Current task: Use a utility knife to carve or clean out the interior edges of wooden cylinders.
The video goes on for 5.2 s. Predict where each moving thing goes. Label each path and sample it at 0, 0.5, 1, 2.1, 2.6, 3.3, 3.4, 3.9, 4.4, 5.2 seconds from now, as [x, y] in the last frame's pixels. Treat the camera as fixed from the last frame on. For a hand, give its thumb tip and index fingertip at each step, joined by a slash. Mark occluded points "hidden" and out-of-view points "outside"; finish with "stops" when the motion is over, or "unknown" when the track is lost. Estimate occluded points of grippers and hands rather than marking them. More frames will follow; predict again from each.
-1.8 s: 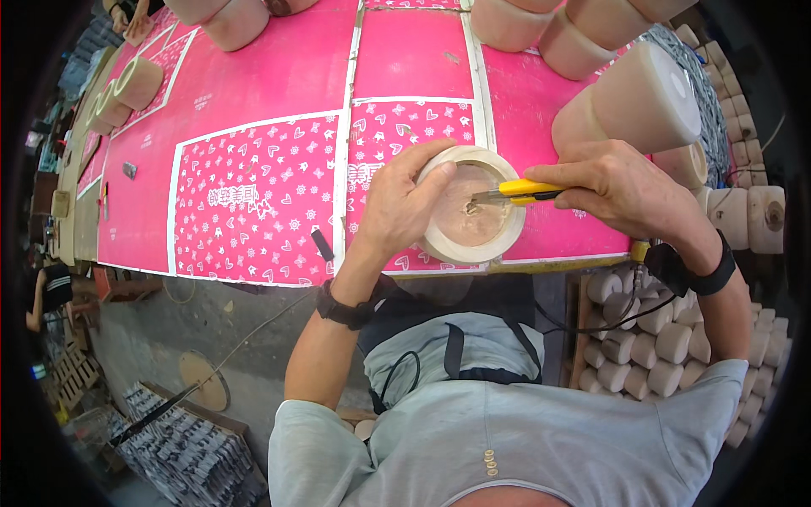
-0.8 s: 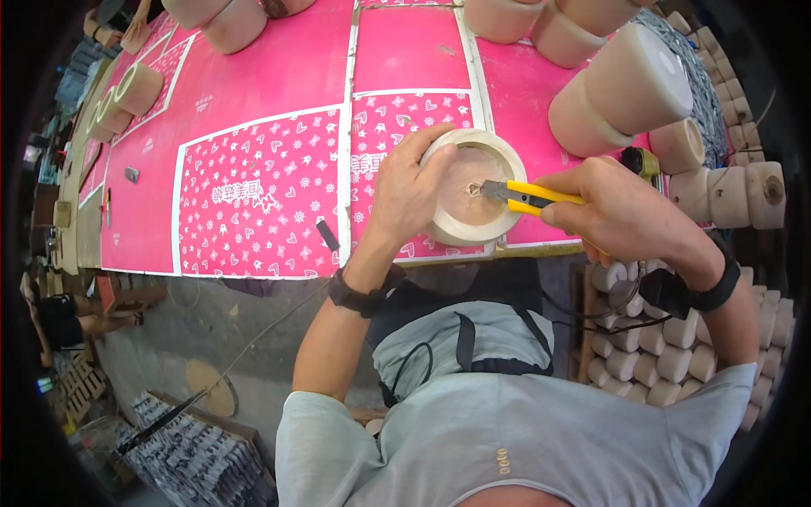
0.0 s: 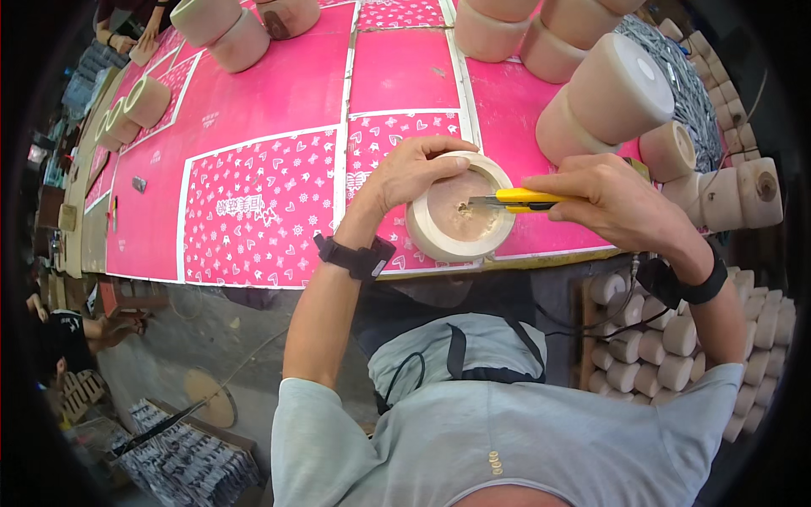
yellow utility knife: [527, 199] [495, 197] [509, 194] [532, 188] [581, 182] [562, 194] [562, 196] [570, 194] [529, 183] [488, 182]
hollowed wooden cylinder: [461, 207] [461, 203] [460, 205] [456, 203] [485, 204] [485, 203] [484, 203] [480, 198] [462, 199] [459, 200]
left hand: [467, 163]/[473, 154] [465, 163]/[471, 155] [466, 161]/[472, 154] [462, 163]/[465, 155] [457, 192]/[448, 145] [457, 203]/[435, 144] [458, 204]/[433, 144] [431, 207]/[403, 167] [481, 162]/[492, 156] [484, 158]/[492, 157]
right hand: [560, 214]/[531, 185] [536, 199]/[529, 192] [551, 195]/[550, 194] [558, 196]/[547, 192] [596, 195]/[576, 177] [578, 209]/[558, 186] [578, 209]/[558, 188] [587, 210]/[569, 188] [559, 197]/[536, 170] [533, 172]/[531, 167]

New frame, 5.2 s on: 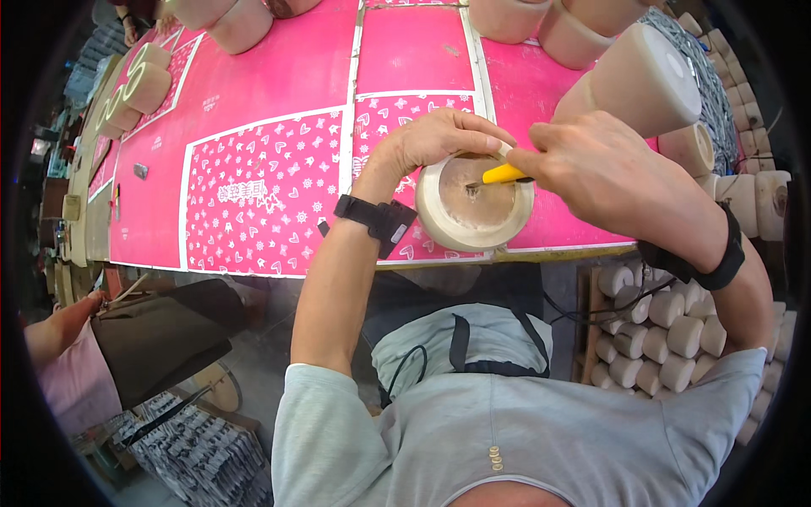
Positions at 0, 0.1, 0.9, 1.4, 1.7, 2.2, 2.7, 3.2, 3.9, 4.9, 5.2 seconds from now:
yellow utility knife: [504, 175] [504, 175] [527, 187] [563, 178] [584, 214] [555, 205] [559, 210] [559, 208] [640, 175] [553, 223] [581, 206]
hollowed wooden cylinder: [474, 199] [476, 199] [474, 198] [468, 196] [478, 201] [431, 135] [266, 29] [272, 25] stops
hollowed wooden cylinder: [645, 80] [645, 80] [645, 80] [645, 80] [645, 80] [645, 80] [645, 80] [645, 80] [608, 110] [484, 190] [484, 192]
left hand: [500, 147]/[509, 145] [501, 146]/[510, 144] [499, 143]/[509, 142] [484, 141]/[491, 137] [466, 228]/[471, 170] [405, 190]/[396, 145] [272, 44]/[251, 26] [500, 44]/[473, 20] [601, 112]/[572, 51] [476, 212]/[453, 130] [491, 196]/[459, 123]
right hand: [554, 168]/[552, 162] [550, 166]/[556, 164] [560, 195]/[557, 196] [591, 194]/[574, 187] [594, 217]/[580, 207] [559, 213]/[557, 198] [563, 224]/[563, 209] [557, 223]/[563, 209] [639, 170]/[629, 159] [545, 230]/[543, 209] [573, 216]/[567, 207]

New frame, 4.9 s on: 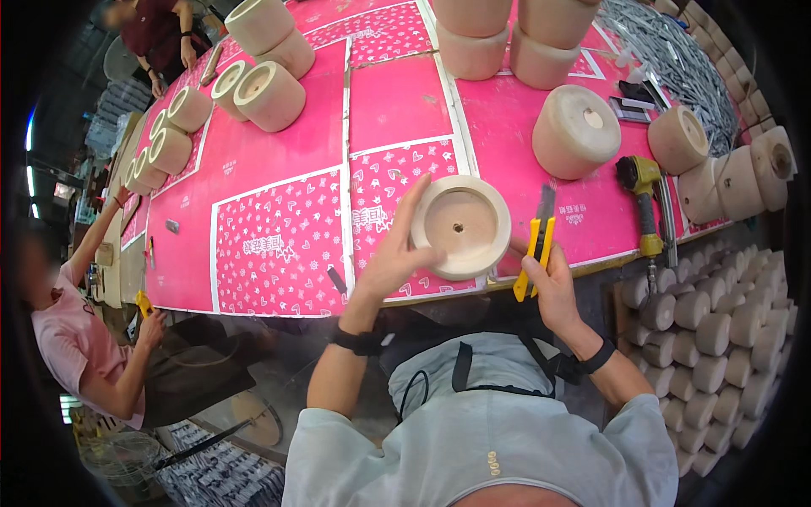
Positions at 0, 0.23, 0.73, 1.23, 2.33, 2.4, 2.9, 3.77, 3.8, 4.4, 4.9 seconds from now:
yellow utility knife: [537, 246] [564, 225] [568, 209] [506, 211] [486, 226] [490, 225] [499, 229] [520, 235] [521, 235] [520, 240] [509, 260]
left hand: [450, 249]/[428, 177] [468, 231]/[433, 169] [455, 215]/[465, 173] [462, 188]/[476, 179] [462, 189]/[478, 180] [459, 188]/[476, 180] [460, 187]/[477, 179] [428, 208]/[438, 189] stops
right hand: [529, 255]/[528, 235] [555, 237]/[551, 228] [579, 225]/[563, 194] [539, 220]/[512, 195] [528, 225]/[528, 218] [531, 222]/[535, 217] [521, 232]/[523, 225] [538, 245]/[527, 232] [539, 246]/[528, 233] [534, 248]/[529, 229] [521, 265]/[512, 268]

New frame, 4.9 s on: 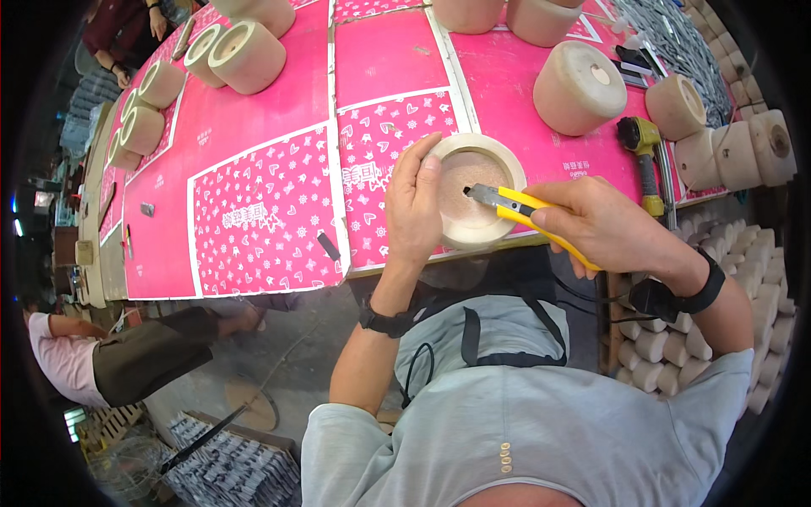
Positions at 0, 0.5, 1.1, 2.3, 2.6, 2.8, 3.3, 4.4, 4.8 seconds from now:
yellow utility knife: [526, 212] [559, 169] [530, 163] [525, 175] [598, 171] [618, 152] [585, 162] [571, 177] [566, 171]
hollowed wooden cylinder: [473, 191] [467, 190] [443, 179] [209, 31] stops
hollowed wooden cylinder: [579, 87] [579, 87] [579, 87] [579, 87] [579, 87] [579, 89] [533, 157] [471, 185] [467, 186]
left hand: [430, 160]/[438, 140] [433, 169]/[420, 138] [435, 237]/[422, 193] [294, 36]/[269, 16] [533, 75]/[507, 57] [570, 67]/[546, 51] [514, 176]/[490, 123] [476, 189]/[450, 138] [451, 184]/[429, 136]
right hand: [541, 217]/[527, 221] [571, 161]/[551, 152] [537, 170]/[528, 157] [526, 188]/[526, 171] [586, 178]/[588, 171] [609, 150]/[606, 148] [578, 165]/[574, 166] [566, 189]/[559, 182] [575, 178]/[559, 152]

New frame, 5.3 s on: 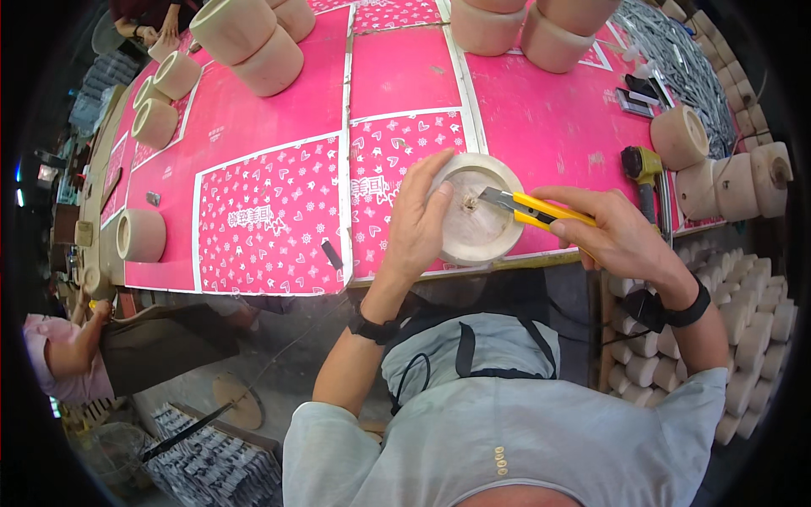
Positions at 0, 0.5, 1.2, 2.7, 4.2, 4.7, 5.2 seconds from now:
yellow utility knife: [544, 214] [521, 216] [519, 221] [563, 237] [508, 269] [516, 263] [538, 259]
left hand: [447, 189]/[447, 155] [446, 190]/[450, 157] [439, 214]/[426, 178] [466, 220]/[481, 153] [448, 196]/[453, 160] [450, 227]/[424, 185] [446, 190]/[441, 161]
right hand: [559, 225]/[539, 196] [538, 227]/[522, 202] [540, 236]/[526, 231] [579, 246]/[559, 217] [515, 279]/[506, 237] [524, 273]/[507, 232] [551, 269]/[536, 240]

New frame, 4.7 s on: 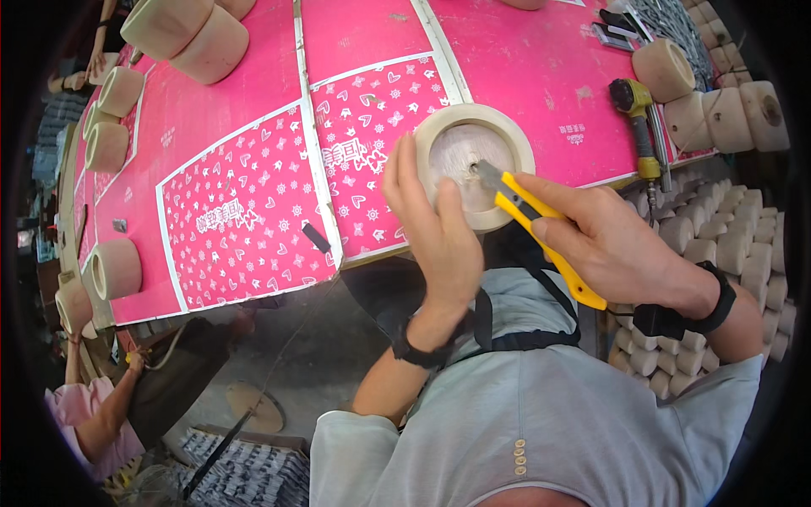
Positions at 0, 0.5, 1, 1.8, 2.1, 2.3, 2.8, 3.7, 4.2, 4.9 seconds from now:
yellow utility knife: [532, 213] [558, 204] [525, 212] [554, 202] [541, 210] [533, 217] [545, 202] [538, 193] [534, 195] [546, 168]
hollowed wooden cylinder: [474, 166] [473, 167] [475, 168] [471, 172] [471, 175] [472, 175] [471, 172] [474, 177] [471, 179] [464, 180]
left hand: [446, 183]/[407, 139] [434, 140]/[422, 110] [435, 142]/[430, 112] [428, 174]/[401, 137] [419, 150]/[403, 113] [434, 151]/[434, 117] [428, 180]/[405, 139] [430, 167]/[433, 129] [435, 185]/[438, 150] [421, 167]/[424, 130]
right hand: [544, 223]/[515, 178] [576, 214]/[549, 183] [550, 234]/[526, 190] [574, 212]/[545, 174] [567, 224]/[542, 197] [552, 227]/[528, 202] [571, 213]/[545, 183] [566, 195]/[555, 195] [549, 202]/[523, 174] [574, 181]/[535, 152]

